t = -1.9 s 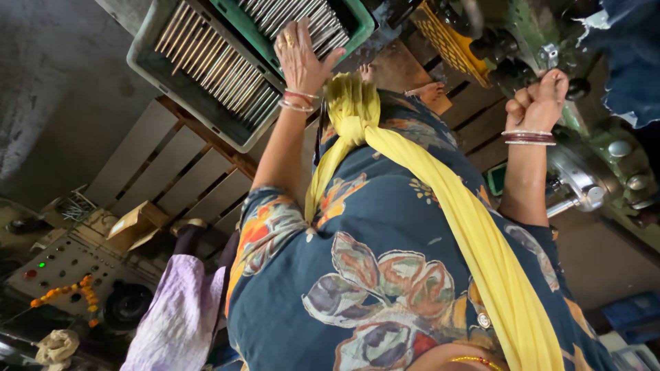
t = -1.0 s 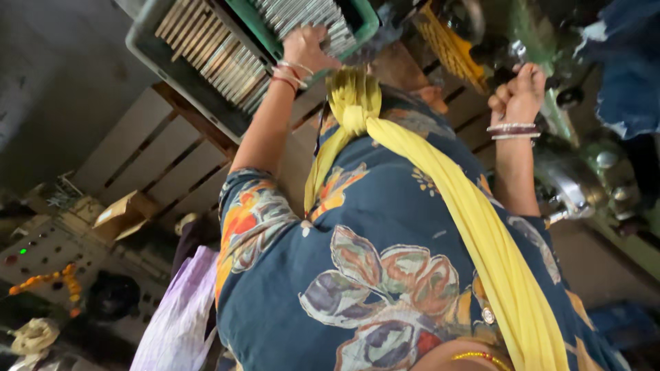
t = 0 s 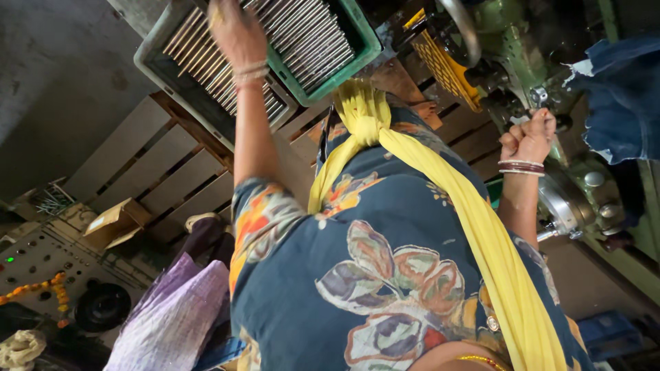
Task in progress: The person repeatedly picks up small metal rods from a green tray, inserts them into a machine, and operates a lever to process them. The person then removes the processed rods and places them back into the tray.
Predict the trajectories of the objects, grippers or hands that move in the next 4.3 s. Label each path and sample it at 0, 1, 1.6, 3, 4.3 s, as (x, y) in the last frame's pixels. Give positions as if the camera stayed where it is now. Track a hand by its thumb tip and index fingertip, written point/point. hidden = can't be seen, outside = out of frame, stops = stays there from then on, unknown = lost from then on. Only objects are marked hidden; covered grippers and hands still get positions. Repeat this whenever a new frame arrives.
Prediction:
metal ring clamp with pin: (538, 97) (502, 77) (469, 47) (504, 18) outside
small metal rod: hidden hidden (328, 19) (516, 111) outside
left hand: outside (273, 97)/(281, 94) (332, 19)/(331, 6) (519, 135)/(517, 118) outside
right hand: (545, 111)/(537, 117) (514, 88)/(508, 94) (478, 64)/(471, 71) (499, 98)/(471, 126) outside

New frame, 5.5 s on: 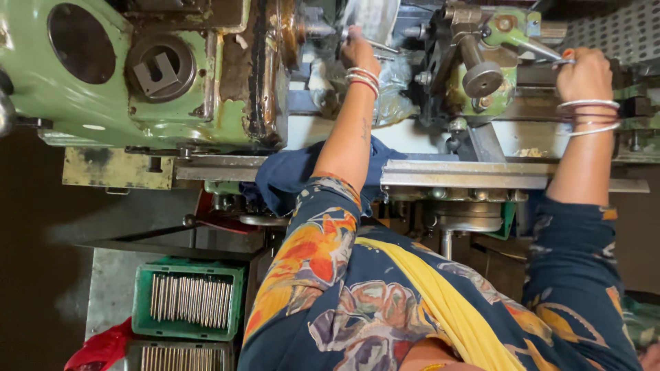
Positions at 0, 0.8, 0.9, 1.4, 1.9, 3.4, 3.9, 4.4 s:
steel lever with black knob: (531, 45) (527, 60) (540, 53) (548, 43) stops
metal ring clamp with pin: hidden hidden hidden hidden (271, 82) (294, 237) (303, 186) (306, 180)
small metal rod: (379, 56) (376, 49) (378, 49) (391, 44) (287, 80) (262, 238) (262, 234) (179, 352)
small metal rod: (375, 44) (372, 30) (375, 31) (378, 21) stops
left hand: (349, 13)/(359, 27) (339, 4)/(353, 6) (336, 4)/(349, 4) (405, 43)/(396, 39) (292, 99)/(267, 75) (299, 233)/(293, 227) (264, 243)/(253, 239) (181, 349)/(168, 345)
right hand: (570, 52)/(568, 59) (556, 83)/(556, 78) (558, 90)/(562, 65) (633, 171)/(643, 161) (485, 203)/(491, 202) (310, 228)/(315, 234) (321, 187)/(323, 191) (321, 186)/(326, 190)

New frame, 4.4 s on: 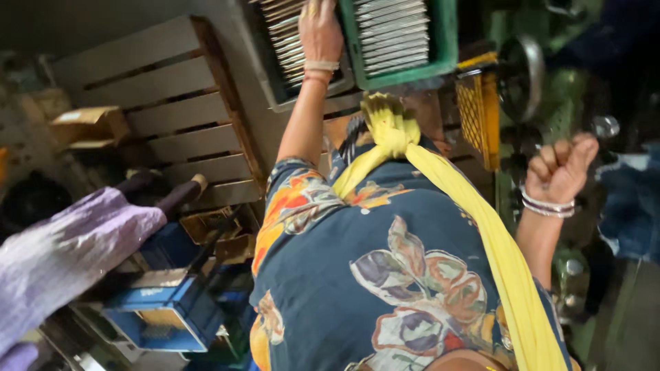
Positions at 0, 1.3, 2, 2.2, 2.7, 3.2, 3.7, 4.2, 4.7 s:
metal ring clamp with pin: (605, 127) (547, 108) (572, 131) (545, 145) (575, 136) (605, 149) outside outside outside
small metal rod: hidden (531, 83) (576, 132) (549, 143) (532, 194) (603, 149) outside outside outside
left hand: (319, 10)/outside (512, 89)/(524, 79) (577, 138)/(590, 129) (556, 162)/(574, 149) (530, 205)/(531, 194) (630, 165)/(608, 147) outside outside outside
right hand: (590, 144)/(578, 149) (543, 129)/(532, 130) (571, 137)/(553, 141) (548, 144)/(528, 152) (517, 169)/(489, 172) (533, 236)/(524, 230) outside outside outside

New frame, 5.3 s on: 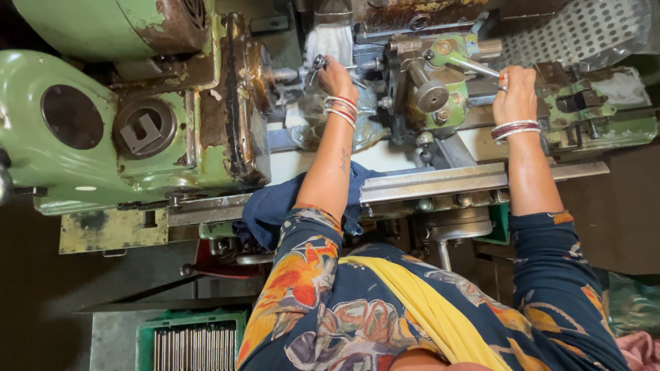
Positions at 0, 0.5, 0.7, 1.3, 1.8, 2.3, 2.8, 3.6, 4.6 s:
steel lever with black knob: (472, 65) (473, 65) (473, 65) (475, 65) (474, 65) (478, 63) (474, 68) (483, 75) hidden
metal ring clamp with pin: (303, 74) (303, 74) (303, 74) (303, 74) hidden hidden hidden (307, 115) (282, 265)
metal ring clamp with pin: (319, 64) (320, 62) (319, 63) (320, 63) (311, 72) (307, 73) (304, 75) (306, 81) hidden
small metal rod: (349, 67) (349, 67) (349, 67) (349, 67) (322, 86) (330, 89) (338, 85) (339, 169) (224, 325)
left hand: (323, 50)/(329, 60) (323, 48)/(331, 56) (322, 48)/(330, 56) (325, 46)/(332, 52) (311, 53)/(320, 59) (300, 52)/(313, 52) (300, 51)/(315, 51) (319, 118)/(296, 100) (292, 261)/(278, 253)
right hand: (505, 78)/(504, 74) (511, 84)/(507, 75) (513, 87)/(507, 76) (514, 81)/(509, 75) (511, 79)/(509, 75) (517, 68)/(509, 68) (528, 84)/(524, 68) (489, 207)/(496, 204) (301, 243)/(304, 250)

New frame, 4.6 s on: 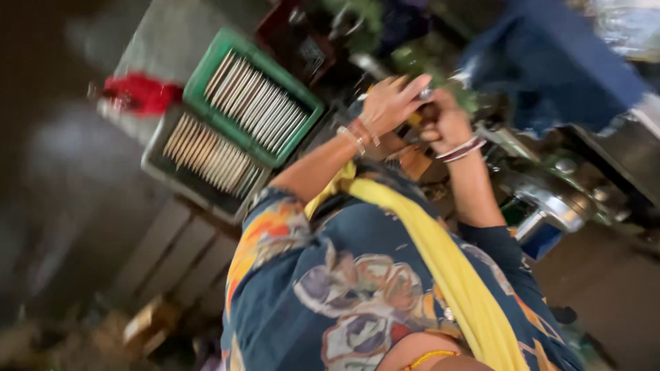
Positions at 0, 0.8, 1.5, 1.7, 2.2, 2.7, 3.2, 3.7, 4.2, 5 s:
metal ring clamp with pin: (424, 95) (429, 71) (484, 129) (477, 113) (460, 108) (462, 107) (406, 83) (418, 80) (387, 64) (383, 59)
small metal rod: (412, 96) (412, 82) (225, 167) (241, 168) (245, 164) hidden hidden hidden hidden hidden
small metal rod: hidden hidden hidden hidden hidden hidden (398, 93) (415, 83) (409, 118) (387, 60)
left hand: (425, 99)/(426, 79) (415, 85)/(401, 76) (227, 152)/(208, 143) (256, 161)/(255, 158) (256, 162)/(256, 155) (216, 132)/(214, 130) (403, 99)/(408, 73) (420, 88)/(425, 75) (429, 118)/(418, 112) (415, 47)/(388, 57)
right hand: (435, 92)/(432, 100) (450, 77)/(446, 84) (499, 136)/(490, 142) (486, 122)/(480, 129) (474, 115)/(468, 122) (470, 113)/(462, 121) (416, 99)/(411, 104) (438, 89)/(434, 90) (411, 109)/(401, 138) (485, 136)/(476, 139)

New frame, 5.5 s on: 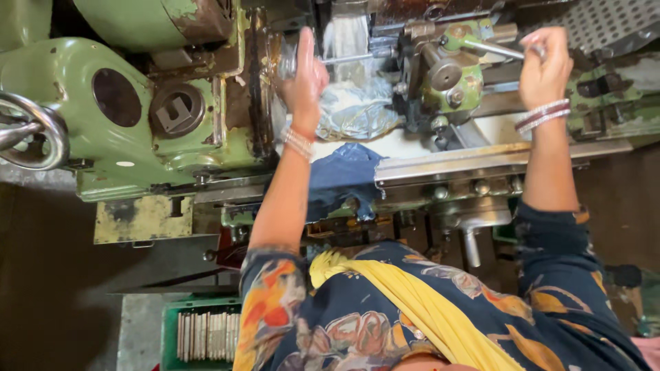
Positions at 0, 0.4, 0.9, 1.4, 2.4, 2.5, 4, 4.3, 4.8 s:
metal ring clamp with pin: (289, 66) (344, 60) (335, 58) (330, 58) (333, 55) (333, 55) (327, 64) stops
small metal rod: (345, 59) (345, 59) (345, 59) (345, 59) (345, 59) (345, 59) (362, 77) (362, 73) (359, 70)
small metal rod: (327, 147) (374, 76) (365, 71) (361, 70) (361, 67) (361, 67) (354, 65) (352, 61) (351, 58)
left hand: (312, 45)/(315, 70) (349, 43)/(354, 44) (338, 40)/(348, 44) (336, 41)/(343, 47) (338, 36)/(345, 43) (340, 35)/(348, 41) (323, 46)/(335, 47) (325, 43)/(335, 43) (317, 38)/(331, 36)
right hand: (529, 49)/(526, 48) (519, 50)/(515, 46) (525, 59)/(522, 52) (526, 55)/(524, 50) (529, 58)/(526, 53) (529, 57)/(527, 52) (534, 47)/(522, 49) (537, 44)/(525, 50) (524, 71)/(524, 47)

